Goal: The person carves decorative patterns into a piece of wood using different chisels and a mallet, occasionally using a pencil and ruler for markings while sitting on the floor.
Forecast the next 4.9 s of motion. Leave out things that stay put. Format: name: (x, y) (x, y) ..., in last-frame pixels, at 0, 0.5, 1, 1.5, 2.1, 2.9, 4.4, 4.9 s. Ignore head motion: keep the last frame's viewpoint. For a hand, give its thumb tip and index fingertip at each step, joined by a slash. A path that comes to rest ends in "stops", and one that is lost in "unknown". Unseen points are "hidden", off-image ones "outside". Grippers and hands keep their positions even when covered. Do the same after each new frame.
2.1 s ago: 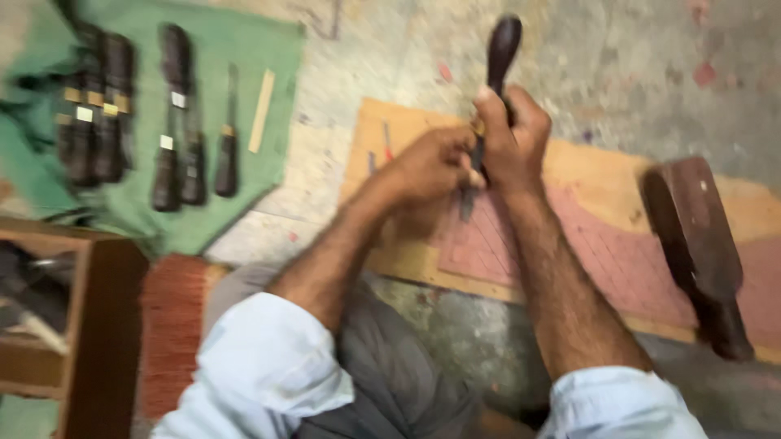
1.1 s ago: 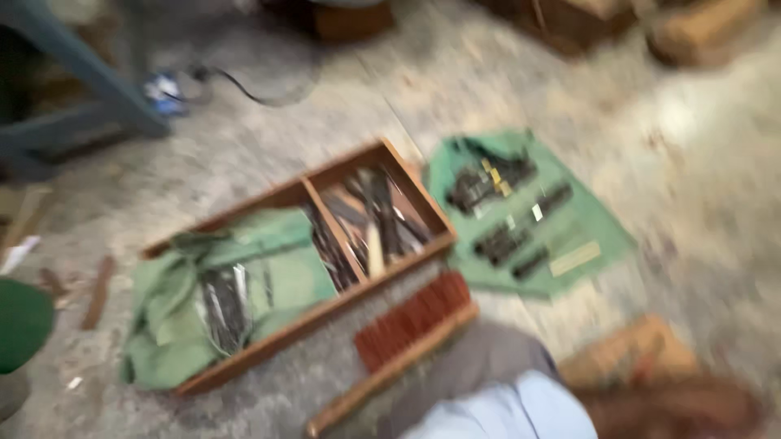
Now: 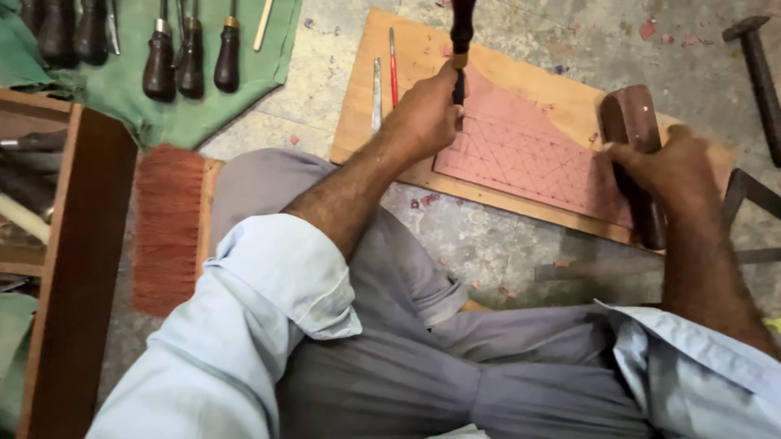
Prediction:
flat chisel with dark handle and brass ferrule: (459, 59) (457, 68) (466, 79) (470, 86) (457, 70) (502, 196) (535, 153) (533, 152)
dark wooden mallet: (636, 159) (677, 97) (675, 43) (598, 30) (605, 169) (596, 175) stops
left hand: (460, 107)/(457, 83) (456, 113)/(454, 82) (452, 120)/(463, 80) (454, 118)/(467, 85) (455, 89)/(459, 82) (458, 98)/(435, 108) (483, 143)/(428, 154) (484, 145)/(428, 155)
right hand: (611, 149)/(663, 140) (641, 112)/(693, 93) (624, 68)/(688, 16) (621, 55)/(650, 1) (577, 174)/(617, 156) (503, 218)/(505, 187) (566, 162)/(555, 155) (561, 161)/(551, 157)

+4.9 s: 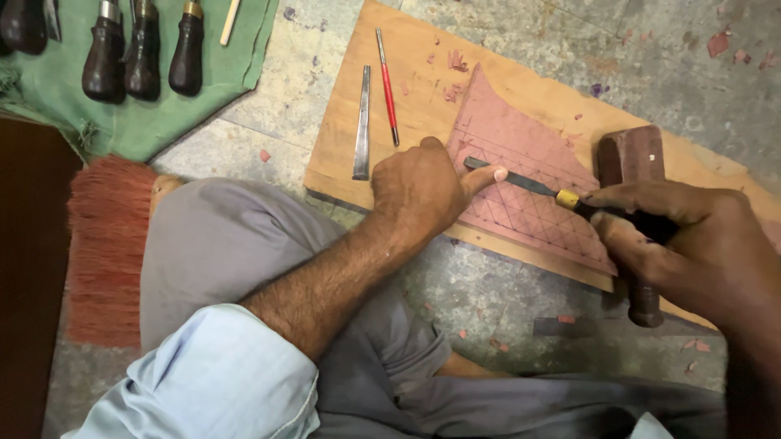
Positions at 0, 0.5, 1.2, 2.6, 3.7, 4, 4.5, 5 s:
flat chisel with dark handle and brass ferrule: (567, 199) (565, 200) (619, 156) (561, 195) (566, 195) (568, 193) (575, 196) (568, 192)
left hand: (505, 176)/(433, 172) (502, 174)/(433, 172) (465, 171)/(426, 160) (497, 171)/(431, 165) (498, 168)/(430, 160) (500, 168)/(429, 163) (463, 134)/(429, 158) (500, 168)/(429, 161)
right hand: (602, 222)/(590, 209) (604, 225)/(589, 208) (637, 204)/(634, 184) (597, 220)/(592, 203) (599, 218)/(592, 207) (603, 214)/(600, 199) (614, 216)/(610, 198) (604, 212)/(601, 196)

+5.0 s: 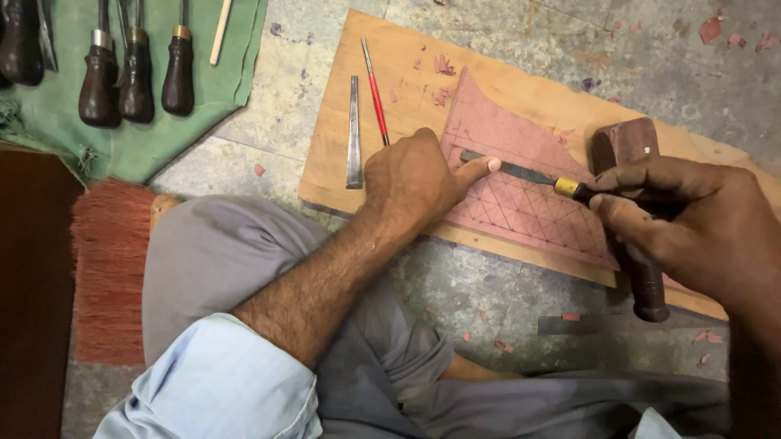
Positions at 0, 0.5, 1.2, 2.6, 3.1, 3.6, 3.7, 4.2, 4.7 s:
flat chisel with dark handle and brass ferrule: (566, 187) (563, 184) (589, 145) (565, 190) (556, 193) (556, 187) (556, 189) (549, 197) (589, 172)
left hand: (496, 166)/(425, 164) (495, 166)/(426, 167) (445, 158)/(418, 158) (486, 171)/(421, 162) (486, 176)/(424, 162) (469, 181)/(413, 167) (467, 208)/(423, 184) (499, 251)/(518, 208) (453, 252)/(458, 220)
right hand: (603, 205)/(599, 188) (604, 203)/(598, 188) (624, 172)/(625, 155) (604, 209)/(602, 191) (594, 214)/(591, 198) (596, 212)/(595, 191) (591, 216)/(587, 192) (582, 227)/(568, 192) (613, 207)/(613, 174)

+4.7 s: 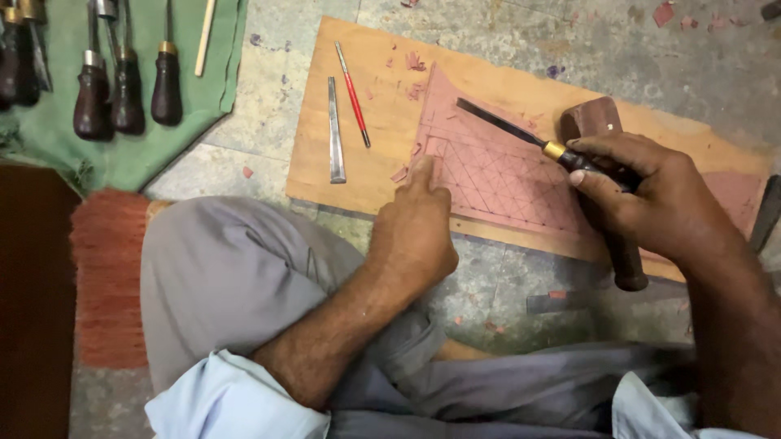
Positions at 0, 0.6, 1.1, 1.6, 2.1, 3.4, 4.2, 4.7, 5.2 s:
flat chisel with dark handle and brass ferrule: (554, 150) (552, 149) (529, 209) (493, 234) (485, 231) (480, 228) (480, 224) (494, 202) (505, 162)
left hand: (435, 236)/(437, 206) (429, 218)/(435, 209) (456, 196)/(451, 219) (466, 197)/(454, 222) (461, 198)/(450, 225) (459, 193)/(461, 213) (457, 189)/(460, 212) (458, 178)/(465, 192) (462, 156)/(466, 191)
right hand: (578, 180)/(576, 149) (576, 178)/(573, 150) (556, 242)/(547, 214) (505, 270)/(503, 238) (498, 266)/(496, 236) (494, 256)/(494, 232) (495, 253)/(493, 231) (513, 227)/(504, 207) (536, 178)/(524, 159)

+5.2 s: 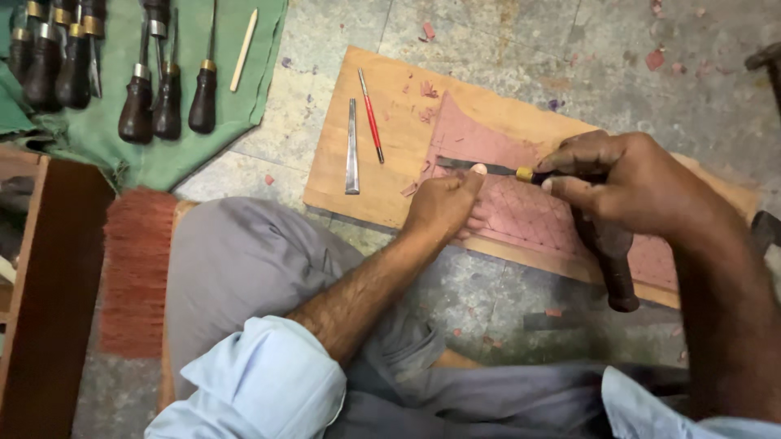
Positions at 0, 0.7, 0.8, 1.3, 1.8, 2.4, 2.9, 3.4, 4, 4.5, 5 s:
flat chisel with dark handle and brass ferrule: (525, 174) (526, 179) (526, 180) (534, 178) (527, 181) (522, 181) (530, 183) (530, 181) (545, 161) (526, 169) (475, 55)
left hand: (482, 168)/(482, 201) (483, 172)/(491, 194) (482, 173)/(491, 195) (485, 169)/(487, 203) (485, 173)/(487, 203) (480, 171)/(486, 200) (486, 170)/(490, 206) (488, 171)/(489, 204) (444, 223)/(432, 156) (446, 125)/(459, 108) (465, 124)/(471, 101)
right hand: (554, 190)/(543, 172) (554, 197)/(544, 182) (553, 199)/(544, 184) (567, 201)/(551, 185) (553, 201)/(547, 192) (546, 199)/(540, 183) (562, 198)/(550, 185) (565, 198)/(551, 183) (574, 180)/(562, 160) (561, 183)/(547, 164) (493, 3)/(489, 20)

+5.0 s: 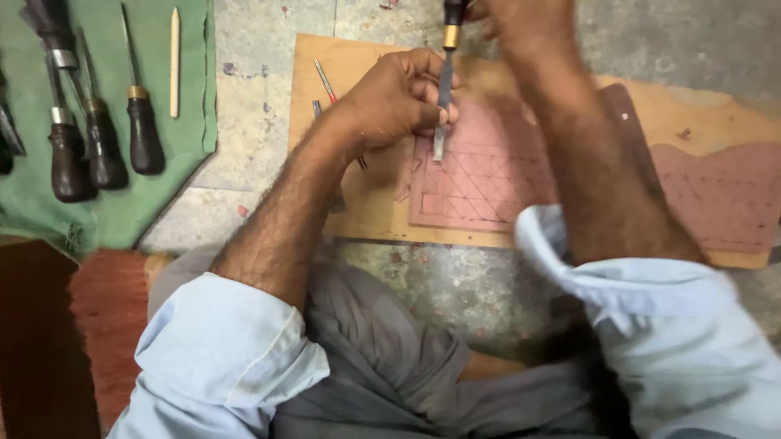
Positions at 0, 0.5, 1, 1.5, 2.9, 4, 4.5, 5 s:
flat chisel with dark handle and brass ferrule: (451, 37) (448, 53) (445, 53) (451, 47) (442, 45) (418, 16) (416, 93) (429, 101)
dark wooden mallet: (635, 152) (635, 152) (635, 152) (635, 152) (635, 152) (643, 177) (624, 160) (682, 109)
left hand: (452, 116)/(455, 89) (445, 121)/(445, 102) (440, 124)/(445, 101) (442, 121)/(439, 102) (439, 121)/(439, 100) (435, 111)/(438, 89) (438, 138)/(438, 119) (440, 143)/(441, 131)
right hand: outside (454, 11)/(448, 29) (452, 13)/(451, 28) (454, 13)/(453, 21) (438, 14)/(445, 3) (598, 143)/(614, 103) (582, 191)/(642, 153) (626, 142)/(714, 94)

